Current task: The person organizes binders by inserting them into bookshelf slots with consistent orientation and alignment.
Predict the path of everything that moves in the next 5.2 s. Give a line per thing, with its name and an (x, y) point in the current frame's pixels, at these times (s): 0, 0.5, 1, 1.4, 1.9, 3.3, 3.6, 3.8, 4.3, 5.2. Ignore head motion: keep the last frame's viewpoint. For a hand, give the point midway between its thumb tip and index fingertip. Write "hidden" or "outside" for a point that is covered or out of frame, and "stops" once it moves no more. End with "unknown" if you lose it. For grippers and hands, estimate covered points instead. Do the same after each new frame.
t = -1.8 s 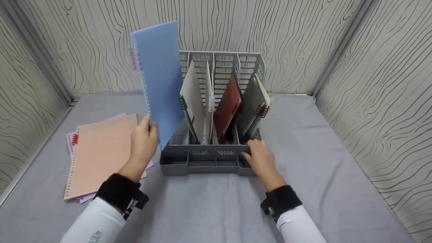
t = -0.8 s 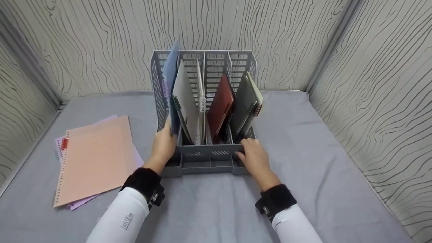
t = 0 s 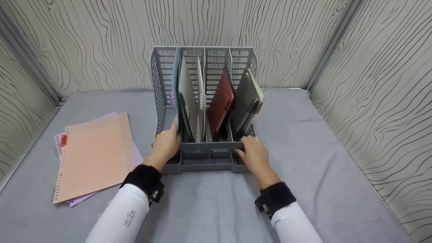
blue binder notebook: (175, 91) (173, 92) (162, 97) (179, 90) (177, 95) (172, 102) stops
peach binder notebook with red rings: (96, 156) (96, 156) (96, 156) (96, 156) (96, 156) (97, 155) (98, 152) (97, 154) (76, 108) (155, 76)
left hand: (184, 131) (180, 129) (167, 125) (181, 123) (187, 127) (77, 183) (78, 177) (81, 174) (75, 150) (150, 117)

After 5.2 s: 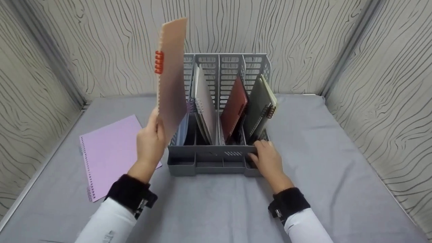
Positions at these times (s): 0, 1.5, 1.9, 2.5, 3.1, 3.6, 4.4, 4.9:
peach binder notebook with red rings: (172, 81) (184, 107) stops
purple binder notebook: (116, 155) (116, 155) (116, 155) (116, 155) (116, 154) (117, 154) (106, 148) (72, 90)
left hand: (166, 119) (165, 137) (95, 167) (92, 186) (101, 184) (103, 184) (103, 170) (104, 148)

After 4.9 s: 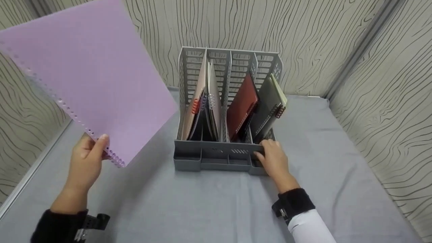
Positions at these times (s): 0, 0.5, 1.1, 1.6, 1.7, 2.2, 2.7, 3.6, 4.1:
purple binder notebook: (91, 78) (175, 73) (185, 72) (188, 75) (188, 75) (190, 81) (197, 90) (192, 90) (193, 93)
left hand: (114, 139) (168, 123) (181, 113) (184, 114) (184, 114) (188, 118) (192, 124) (188, 135) (193, 137)

